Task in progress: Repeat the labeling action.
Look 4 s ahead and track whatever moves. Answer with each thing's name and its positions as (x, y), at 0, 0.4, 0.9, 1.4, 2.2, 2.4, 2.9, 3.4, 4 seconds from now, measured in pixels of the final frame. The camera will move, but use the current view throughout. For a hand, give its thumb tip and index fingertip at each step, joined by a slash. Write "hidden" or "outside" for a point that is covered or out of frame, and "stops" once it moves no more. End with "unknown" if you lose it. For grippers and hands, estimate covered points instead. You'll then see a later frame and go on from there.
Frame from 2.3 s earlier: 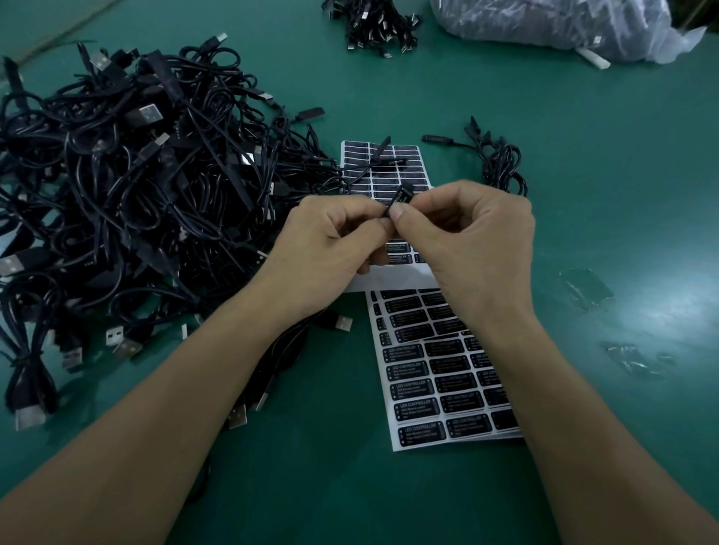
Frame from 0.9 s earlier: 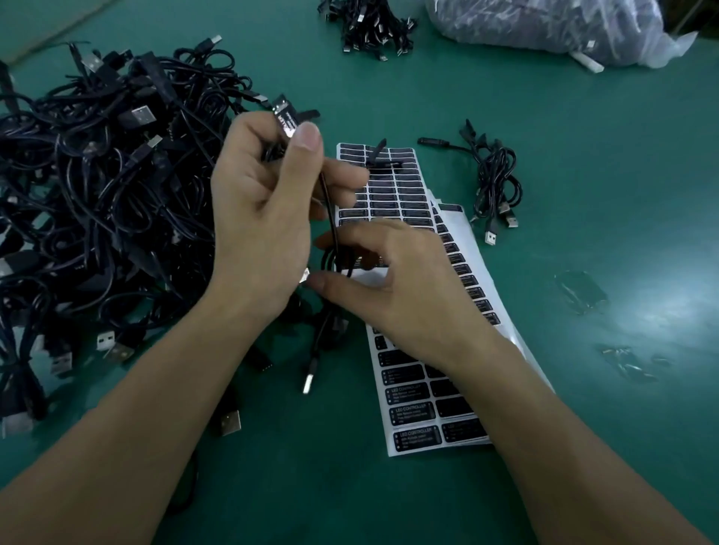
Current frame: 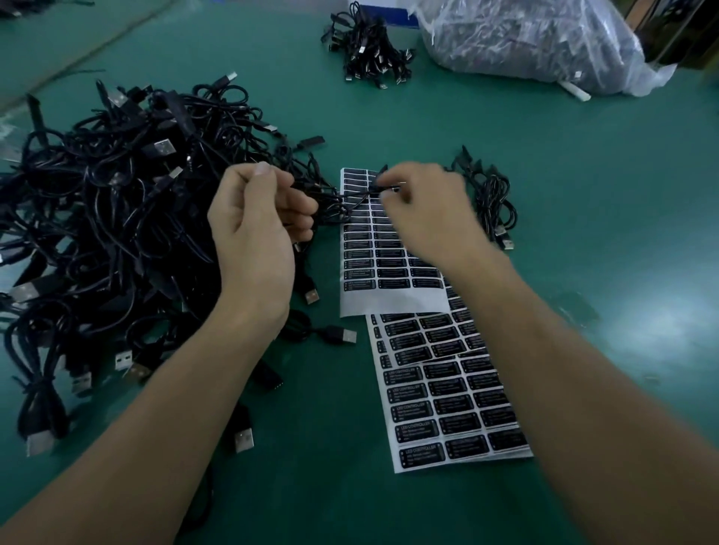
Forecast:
bundled black USB cable: (333, 203) (326, 204) (301, 128) (290, 195) (269, 256) (267, 255) (401, 248) (388, 234) (397, 242)
sheet of black labels: (388, 242) (388, 242) (388, 242) (388, 242) (388, 242) (388, 242) (388, 242) (404, 238) (406, 232)
left hand: (262, 172)/(288, 187) (271, 176)/(296, 192) (319, 167)/(341, 207) (324, 183)/(341, 214) (394, 235)/(389, 225) (394, 239)/(384, 272) (386, 247)/(390, 271) (415, 250)/(383, 255) (427, 279)/(389, 261)
right hand: (389, 190)/(376, 175) (346, 198)/(344, 193) (354, 169)/(361, 172) (393, 255)/(393, 246) (396, 249)/(391, 239) (396, 248)/(412, 235) (464, 213)/(460, 215) (438, 276)/(432, 257) (427, 271)/(434, 245)

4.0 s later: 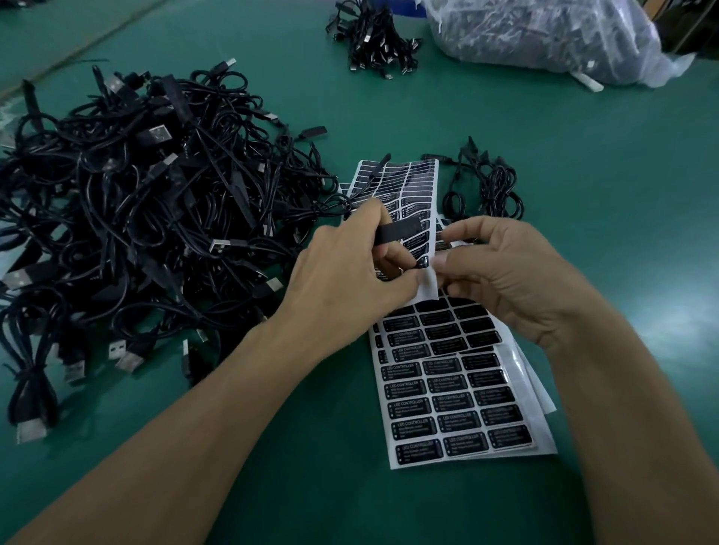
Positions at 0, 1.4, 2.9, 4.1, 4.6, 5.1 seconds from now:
bundled black USB cable: (393, 231) (383, 230) (347, 205) (376, 220) (407, 229) (395, 217)
sheet of black labels: (404, 222) (406, 237) stops
small black label sticker: (424, 262) (425, 263) (398, 229) (445, 189) (464, 174) (429, 198)
left hand: (427, 272)/(387, 253) (412, 257)/(374, 254) (383, 231)/(345, 236) (409, 220)/(381, 246) (393, 228)/(377, 261) (388, 221)/(389, 257)
right hand: (427, 264)/(435, 237) (418, 268)/(444, 241) (402, 241)/(400, 245) (441, 201)/(441, 199) (425, 214)/(469, 183) (424, 209)/(426, 214)

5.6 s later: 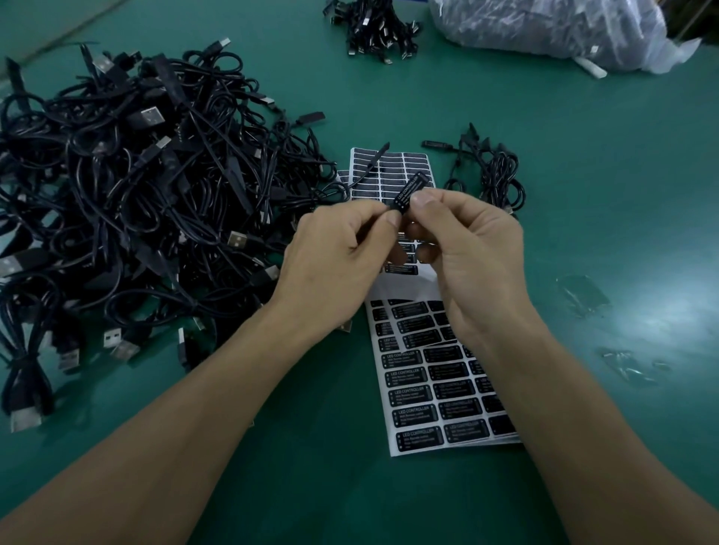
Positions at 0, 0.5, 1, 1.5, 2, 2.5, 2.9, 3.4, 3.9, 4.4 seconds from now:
left hand: (391, 210)/(393, 242) (390, 206)/(402, 237) (391, 206)/(401, 235) (386, 205)/(400, 235) (390, 205)/(399, 237) (393, 209)/(415, 212) (390, 210)/(411, 211) (393, 213)/(410, 211) (394, 213)/(415, 210) (396, 212)/(417, 212)

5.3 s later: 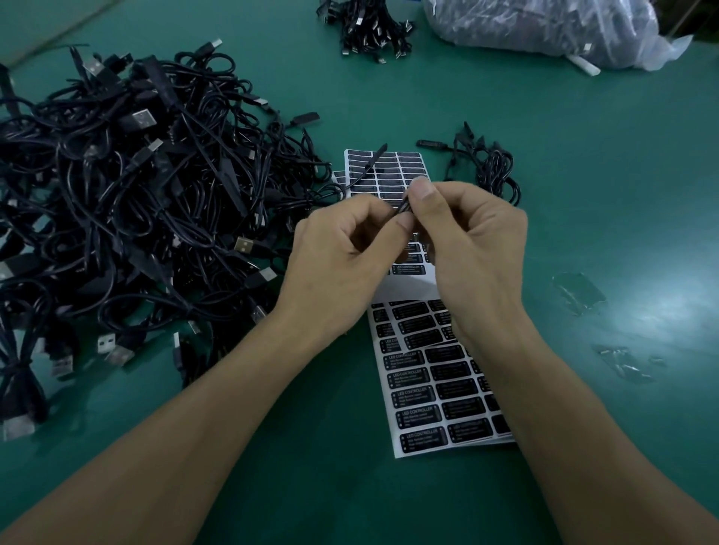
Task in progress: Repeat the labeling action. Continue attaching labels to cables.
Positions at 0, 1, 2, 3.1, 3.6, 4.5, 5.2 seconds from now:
bundled black USB cable: (402, 207) (480, 195) (479, 189) hidden hidden hidden hidden
bundled black USB cable: (322, 191) (322, 191) (334, 177) (318, 322) (325, 360) (318, 360) (317, 361)
sheet of black labels: (404, 230) (404, 230) (404, 230) (404, 230) (392, 220) (386, 204) (383, 218)
small black label sticker: (407, 201) (497, 75) hidden hidden hidden hidden hidden
left hand: (404, 213)/(402, 241) (283, 142)/(308, 142) (214, 134)/(246, 139) (335, 191)/(357, 202) (396, 226)/(376, 255) (412, 270)/(364, 249) (396, 267)/(355, 249)
right hand: (418, 183)/(402, 204) (496, 148)/(482, 167) (349, 147)/(354, 174) (427, 225)/(432, 224) (397, 270)/(435, 209) (408, 240)/(400, 191) (398, 261)/(393, 212)

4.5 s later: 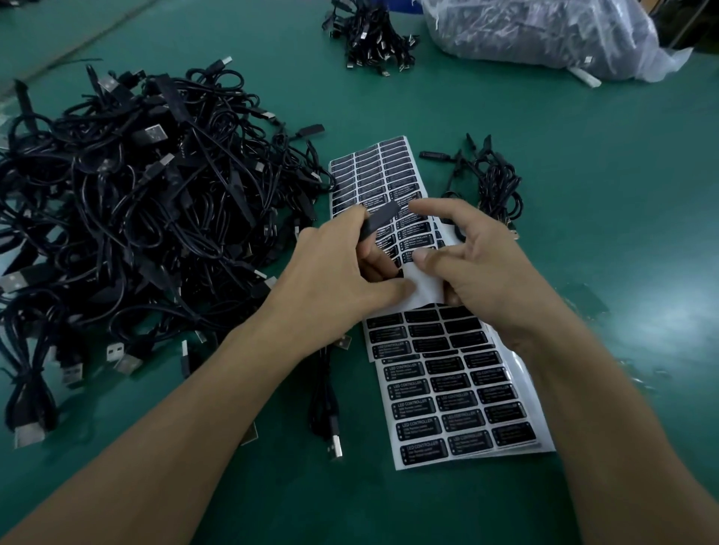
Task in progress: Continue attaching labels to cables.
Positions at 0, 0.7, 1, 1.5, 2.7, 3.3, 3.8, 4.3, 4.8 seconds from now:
bundled black USB cable: (322, 371) (321, 372) (323, 374) (323, 372) (318, 355) (319, 358) (320, 371) (340, 359) (350, 348)
sheet of black labels: (390, 219) (387, 232) (389, 229) (390, 226) (383, 236) stops
small black label sticker: hidden hidden hidden hidden (382, 245) (400, 222) (429, 181) (436, 182) (412, 202)
left hand: (415, 281)/(368, 260) (399, 278)/(359, 261) (391, 271)/(357, 261) (404, 276)/(362, 263) (374, 240)/(329, 228) (380, 242)/(339, 227) (364, 219)/(366, 254) (395, 236)/(400, 261) (390, 230)/(402, 254)
right hand: (412, 252)/(403, 204) (402, 272)/(397, 224) (408, 271)/(402, 230) (406, 266)/(401, 226) (375, 253)/(384, 254) (397, 233)/(399, 247) (416, 202)/(423, 199) (413, 208)/(434, 197) (411, 216)/(407, 221)

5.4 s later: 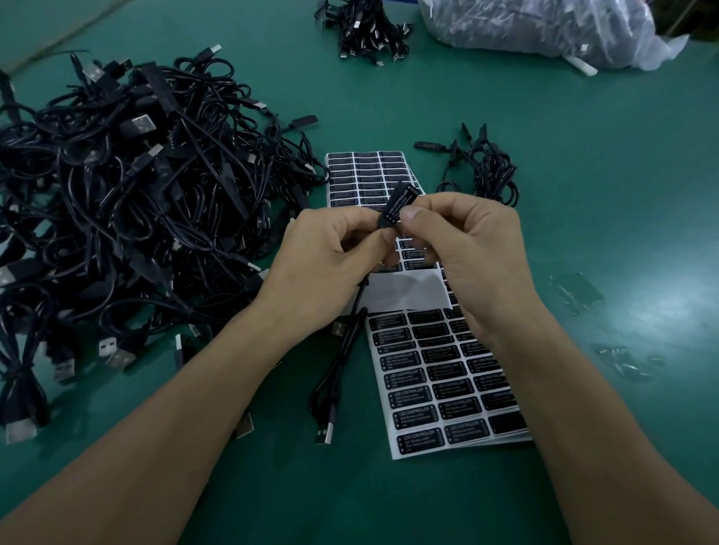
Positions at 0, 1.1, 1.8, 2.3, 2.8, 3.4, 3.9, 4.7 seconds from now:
bundled black USB cable: (347, 339) (345, 342) (342, 348) (342, 348) (340, 352) (346, 289) (474, 208) (469, 197)
small black label sticker: (401, 202) (399, 207) (393, 210) (394, 210) (397, 221) (307, 147) (455, 72) hidden
left hand: (390, 231)/(401, 250) (390, 234)/(396, 251) (380, 225)/(388, 257) (383, 227)/(391, 250) (388, 231)/(396, 260) (322, 153)/(327, 171) (217, 134)/(264, 158) (190, 141)/(240, 162)
right hand: (400, 211)/(400, 218) (400, 209)/(395, 218) (393, 216)/(391, 224) (396, 217)/(396, 226) (398, 202)/(398, 206) (326, 274)/(340, 281) (473, 150)/(466, 170) (290, 253)/(317, 252)

